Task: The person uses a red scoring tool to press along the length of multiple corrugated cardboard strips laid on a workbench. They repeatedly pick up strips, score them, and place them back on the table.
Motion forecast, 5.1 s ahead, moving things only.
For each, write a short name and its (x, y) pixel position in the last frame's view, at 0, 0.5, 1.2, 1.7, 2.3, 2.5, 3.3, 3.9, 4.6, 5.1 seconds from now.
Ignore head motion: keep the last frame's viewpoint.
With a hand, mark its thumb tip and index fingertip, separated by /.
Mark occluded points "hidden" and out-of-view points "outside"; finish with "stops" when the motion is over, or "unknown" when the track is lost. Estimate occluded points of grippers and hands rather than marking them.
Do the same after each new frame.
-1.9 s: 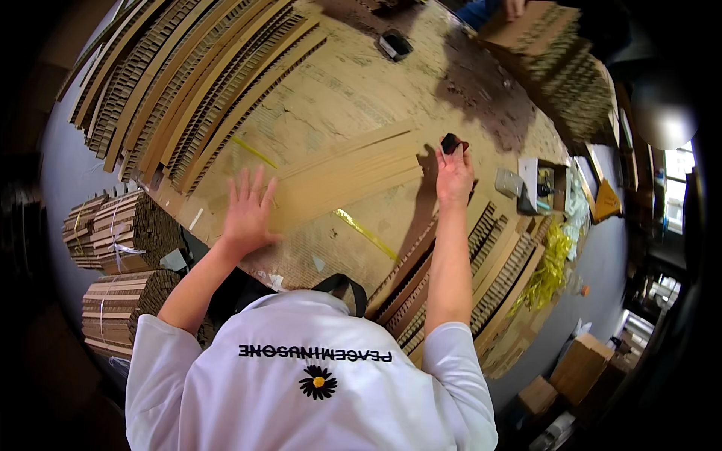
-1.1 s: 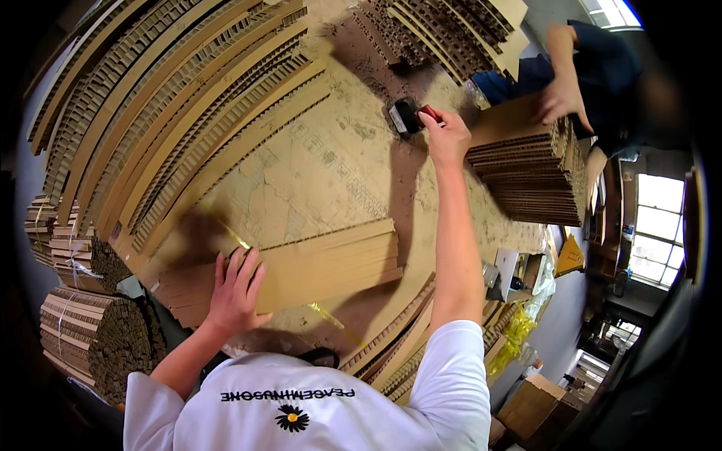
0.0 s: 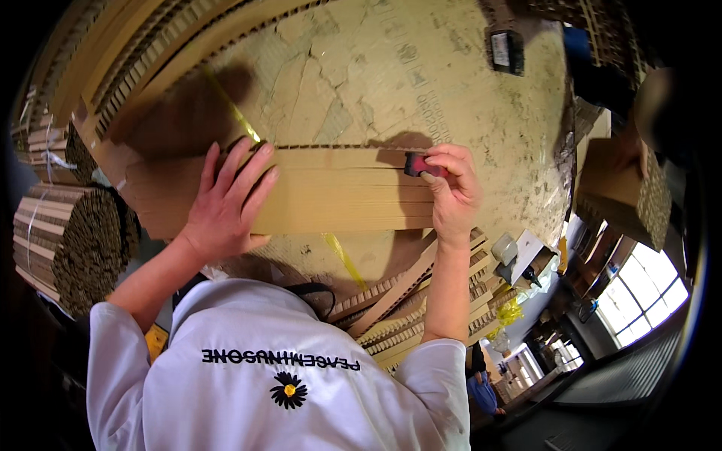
red and black hand tool: (421, 166) (405, 166) (400, 162) (422, 164) (392, 181) (388, 180) (365, 172) (387, 180) (383, 195) (380, 192)
bunch of five cardboard strips: (296, 191) (283, 192) (283, 193) (289, 191) (290, 189) (289, 188) (305, 183) (290, 185) (284, 173) (285, 174)
left hand: (258, 233)/(271, 173) (260, 231)/(275, 173) (261, 233)/(288, 182) (261, 230)/(276, 175) (263, 232)/(277, 170) (261, 232)/(275, 170) (257, 214)/(273, 173) (270, 178)/(284, 138) (270, 153)/(285, 109) (258, 200)/(264, 175)
right hand: (419, 172)/(428, 160) (407, 171)/(411, 161) (411, 165)/(410, 157) (425, 169)/(430, 163) (401, 188)/(397, 177) (397, 183)/(395, 174) (369, 179)/(374, 184) (400, 188)/(400, 180) (387, 205)/(390, 194) (394, 203)/(390, 193)

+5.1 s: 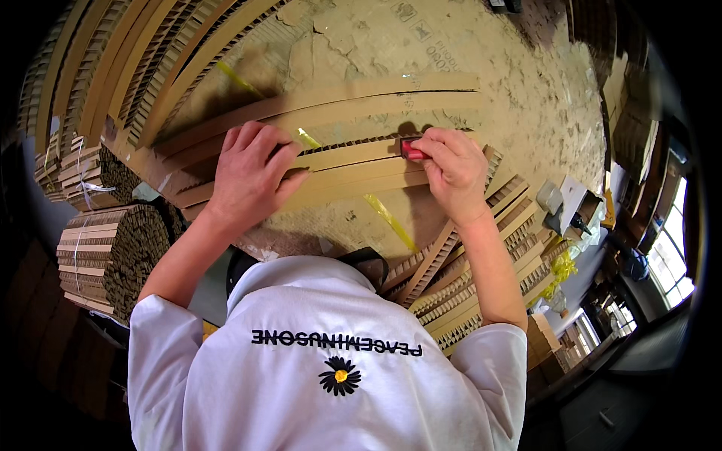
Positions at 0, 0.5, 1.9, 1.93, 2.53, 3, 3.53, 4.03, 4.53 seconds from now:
red and black hand tool: (412, 148) (413, 149) (418, 165) (418, 166) (416, 166) (416, 165) (433, 183) (424, 183) (423, 181)
left hand: (294, 174)/(295, 148) (289, 180)/(289, 157) (315, 188)/(316, 178) (315, 189)/(316, 178) (327, 183)/(334, 167) (336, 178)/(342, 167) (346, 192)/(349, 157) (341, 201)/(346, 160) (335, 200)/(344, 160)
right hand: (427, 157)/(421, 146) (426, 158)/(419, 146) (428, 171)/(424, 161) (427, 172)/(424, 161) (428, 172)/(424, 163) (427, 168)/(421, 160) (434, 187)/(438, 178) (431, 187)/(429, 179) (433, 189)/(429, 180)

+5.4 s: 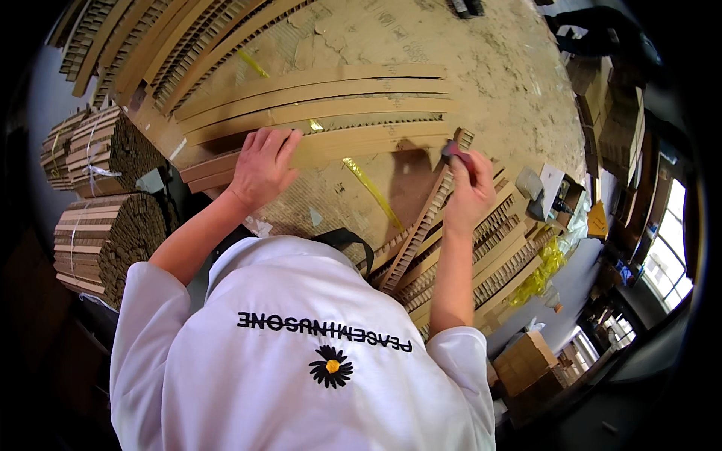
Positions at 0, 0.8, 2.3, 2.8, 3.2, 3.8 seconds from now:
red and black hand tool: (453, 152) (411, 238) (411, 279) (403, 268) (395, 242) (402, 208)
bunch of five cardboard strips: (316, 118) (311, 144) hidden hidden hidden hidden
bunch of four cardboard strips: hidden hidden (406, 216) (413, 232) (406, 209) (402, 158)
left hand: (291, 173)/(299, 132) (297, 180)/(304, 112) (358, 217)/(367, 196) (375, 244)/(381, 223) (364, 213)/(370, 189) (351, 209)/(366, 198)
right hand: (449, 161)/(455, 155) (411, 240)/(416, 235) (410, 280)/(416, 276) (403, 270)/(409, 266) (397, 242)/(401, 235) (407, 211)/(408, 204)

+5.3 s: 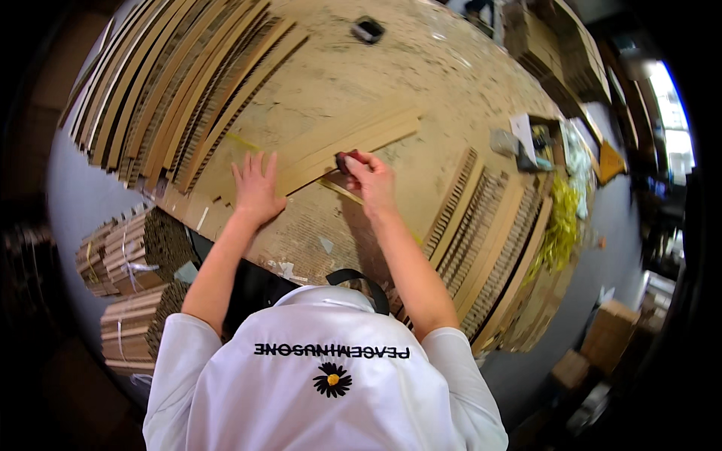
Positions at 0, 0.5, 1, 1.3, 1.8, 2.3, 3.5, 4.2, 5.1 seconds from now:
red and black hand tool: (347, 161) (439, 94) (404, 95) (357, 125) (353, 124) (351, 123) (383, 112) (367, 135) (369, 139)
bunch of four cardboard strips: (327, 152) (318, 163) (311, 165) (307, 172) (298, 174) (299, 174) (305, 172) hidden (312, 172)
right hand: (351, 159)/(350, 155) (447, 95)/(443, 89) (407, 98)/(406, 90) (363, 127)/(358, 117) (358, 125)/(351, 117) (358, 124)/(350, 116) (386, 116)/(384, 106) (375, 139)/(363, 127) (381, 141)/(364, 132)

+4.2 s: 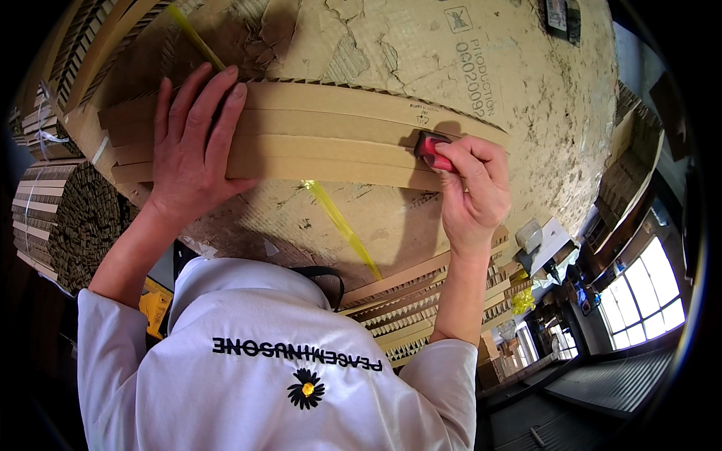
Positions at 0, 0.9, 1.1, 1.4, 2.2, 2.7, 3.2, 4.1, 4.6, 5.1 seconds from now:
red and black hand tool: (433, 152) (431, 158) (432, 158) (431, 158) (439, 185) (436, 176) (434, 177) (435, 179) (478, 205) (413, 189)
right hand: (437, 161)/(440, 144) (442, 171)/(436, 150) (443, 172)/(436, 150) (443, 173)/(436, 149) (434, 192)/(447, 181) (437, 181)/(442, 170) (439, 184)/(440, 169) (442, 183)/(439, 171) (467, 210)/(486, 204) (413, 198)/(417, 184)

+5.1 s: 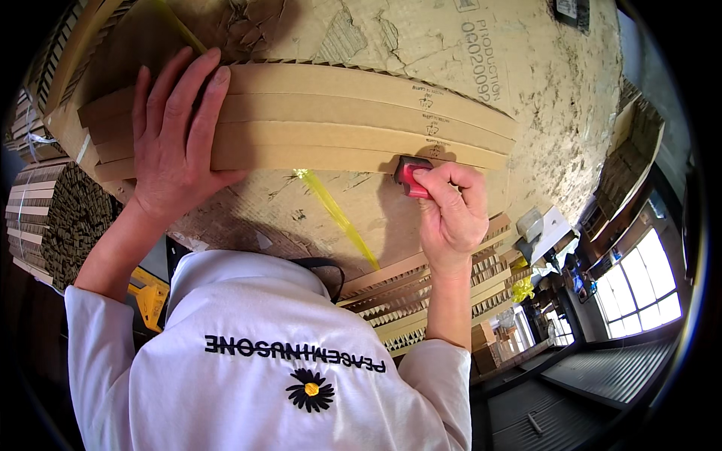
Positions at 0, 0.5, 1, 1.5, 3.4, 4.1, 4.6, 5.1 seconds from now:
red and black hand tool: (414, 177) (414, 180) (415, 183) (409, 176) (380, 327) (379, 189) (427, 267) (400, 221)
loose bunch of cardboard strips: hidden hidden hidden hidden (395, 267) (360, 116) (339, 100) (351, 92)
left hand: (226, 153)/(226, 70) (226, 150)/(224, 68) (232, 150)/(223, 69) (228, 151)/(228, 70) (351, 265)/(354, 241) (362, 112)/(354, 73) outside (273, 140)/(287, 90)
right hand: (414, 186)/(419, 172) (424, 190)/(420, 175) (420, 188)/(418, 176) (417, 186)/(416, 174) (380, 329)/(386, 328) (388, 204)/(393, 184) (431, 274)/(430, 268) (406, 225)/(404, 215)

